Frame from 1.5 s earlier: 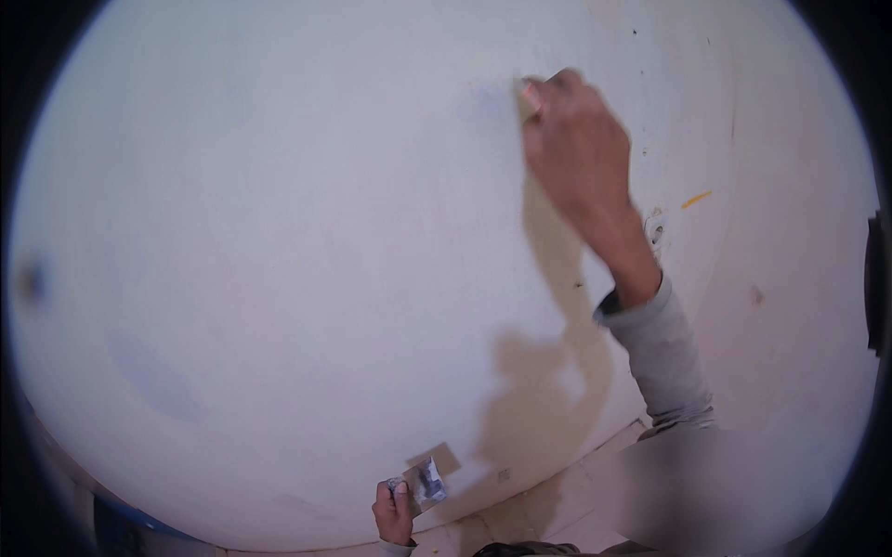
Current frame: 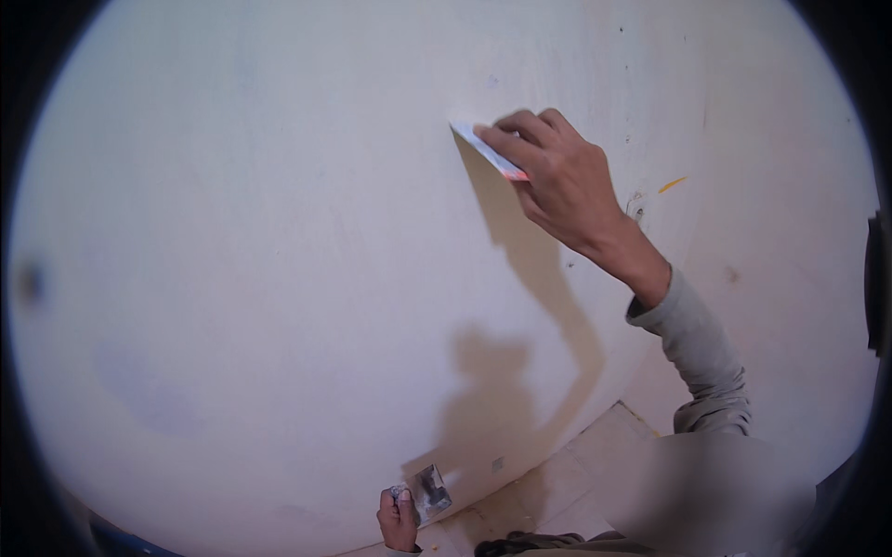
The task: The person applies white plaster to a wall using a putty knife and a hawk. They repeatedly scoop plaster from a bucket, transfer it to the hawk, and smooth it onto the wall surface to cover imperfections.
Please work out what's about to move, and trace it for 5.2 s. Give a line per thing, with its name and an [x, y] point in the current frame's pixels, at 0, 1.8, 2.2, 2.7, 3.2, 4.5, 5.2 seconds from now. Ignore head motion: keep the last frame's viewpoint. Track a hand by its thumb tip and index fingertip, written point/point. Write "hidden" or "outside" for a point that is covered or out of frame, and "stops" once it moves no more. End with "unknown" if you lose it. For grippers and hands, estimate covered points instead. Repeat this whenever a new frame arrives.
small putty scraper with red edge: [492, 150] [679, 252] [670, 315] [676, 155] [660, 149] [661, 173] [626, 38]
wide metal plastering blade: [424, 494] [641, 263] [640, 335] [535, 461] [538, 458] [522, 479] [520, 451]
left hand: [405, 492]/[408, 496] [615, 257]/[611, 246] [632, 358]/[640, 356] [525, 471]/[517, 470] [524, 469]/[522, 469] [508, 479]/[509, 478] [511, 462]/[507, 462]
right hand: [520, 159]/[491, 131] [682, 264]/[679, 242] [681, 309]/[659, 304] [679, 172]/[680, 133] [662, 168]/[660, 125] [669, 176]/[655, 157] [633, 57]/[626, 22]

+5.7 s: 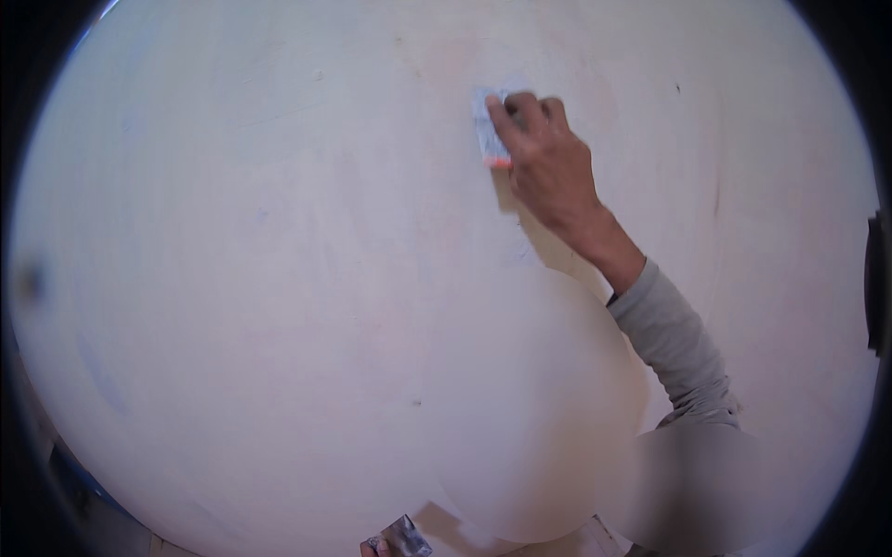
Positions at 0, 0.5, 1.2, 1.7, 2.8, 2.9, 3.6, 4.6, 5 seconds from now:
small putty scraper with red edge: [498, 128] [511, 146] [559, 237] [513, 276] [509, 476] [519, 474] [531, 166] [549, 246] [574, 267]
wide metal plastering blade: [400, 539] [400, 537] [405, 545] [414, 543] [462, 483] [472, 476] [419, 514] [415, 531] [410, 537]
left hand: [384, 541]/[389, 539] [385, 545]/[392, 545] [386, 549]/[393, 550] [388, 541]/[395, 539] [439, 493]/[440, 483] [461, 499]/[467, 490] [407, 521]/[401, 517] [405, 534]/[404, 530] [396, 538]/[396, 537]
right hand: [524, 142]/[503, 100] [532, 162]/[511, 123] [577, 244]/[550, 210] [536, 281]/[514, 251] [536, 474]/[524, 458] [521, 478]/[507, 466] [557, 191]/[533, 143] [563, 262]/[540, 234] [588, 282]/[581, 237]

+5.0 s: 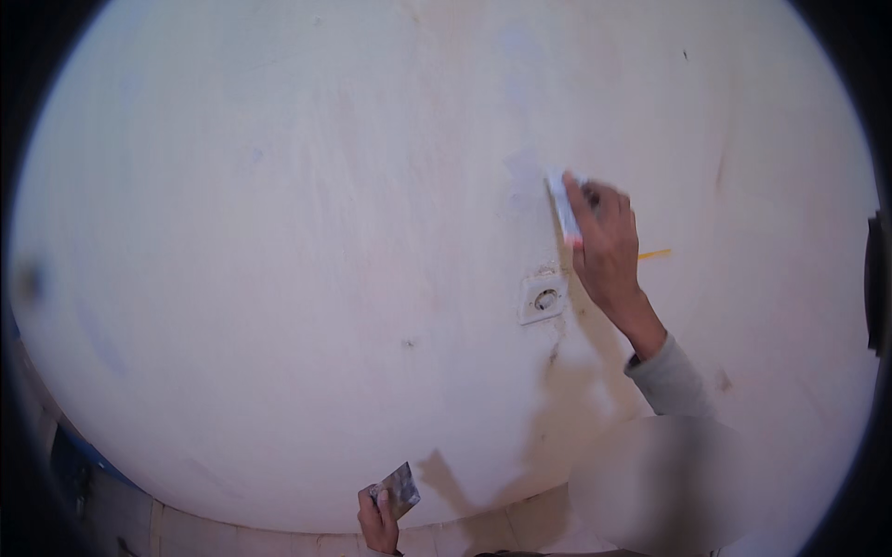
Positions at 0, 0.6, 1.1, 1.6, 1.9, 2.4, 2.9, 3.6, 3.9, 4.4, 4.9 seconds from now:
small putty scraper with red edge: [564, 209] [531, 206] [525, 201] [504, 261] [503, 432] [511, 472] [506, 453] [507, 448] [494, 458] [508, 454] [522, 388]
wide metal plastering blade: [397, 492] [391, 498] [384, 499] [390, 501] [424, 503] [439, 476] [462, 465] [458, 456] [460, 463] [453, 452] [398, 491]
left hand: [383, 493]/[384, 492] [378, 497]/[380, 498] [369, 499]/[369, 497] [373, 502]/[375, 503] [398, 493]/[406, 489] [417, 453]/[425, 447] [434, 443]/[444, 438] [425, 437]/[432, 435] [438, 443]/[446, 438] [417, 437]/[423, 438] [372, 482]/[375, 477]
right hand: [578, 226]/[570, 179] [546, 216]/[520, 190] [549, 211]/[525, 192] [525, 272]/[499, 242] [505, 441]/[485, 427] [524, 480]/[511, 461] [504, 465]/[499, 449] [513, 447]/[508, 441] [496, 464]/[492, 446] [508, 469]/[500, 443] [516, 403]/[519, 380]

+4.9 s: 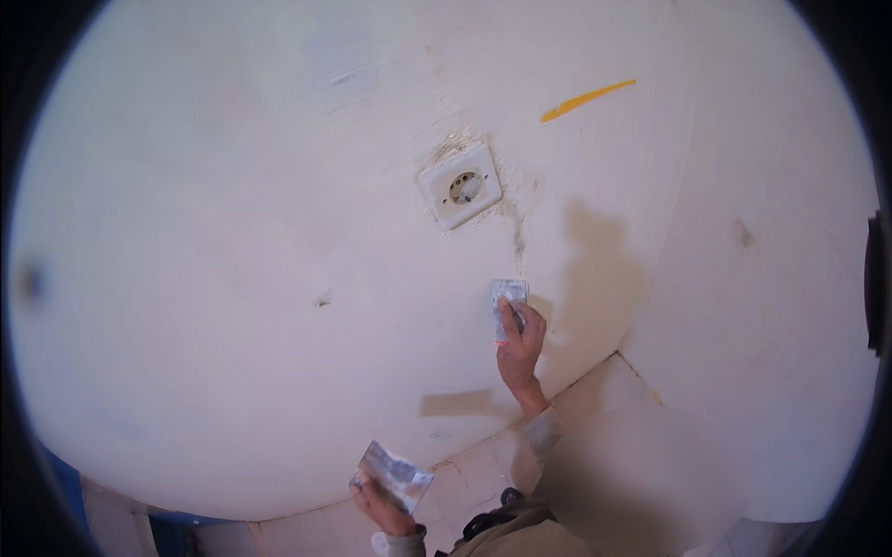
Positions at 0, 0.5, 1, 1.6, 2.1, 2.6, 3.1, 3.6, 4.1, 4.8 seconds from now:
small putty scraper with red edge: [509, 309] [500, 316] [507, 279] [500, 289] [540, 202] [547, 196] [549, 155] [551, 156] [614, 112] [542, 179]
wide metal plastering blade: [394, 478] [357, 511] [360, 502] [359, 504] [371, 491] [385, 482] [384, 481] [384, 482] [388, 479] [392, 472]
left hand: [362, 479]/[367, 468] [333, 514]/[339, 501] [334, 503]/[341, 496] [335, 507]/[339, 496] [349, 495]/[356, 490] [367, 483]/[373, 479] [362, 484]/[365, 479] [361, 483]/[367, 478] [364, 481]/[370, 474] [371, 476]/[377, 470]
right hand: [507, 329]/[501, 303] [494, 331]/[497, 304] [499, 296]/[502, 266] [487, 303]/[500, 271] [538, 222]/[539, 186] [548, 215]/[549, 176] [541, 194]/[548, 144] [560, 179]/[563, 134] [607, 132]/[616, 107] [575, 172]/[576, 134]

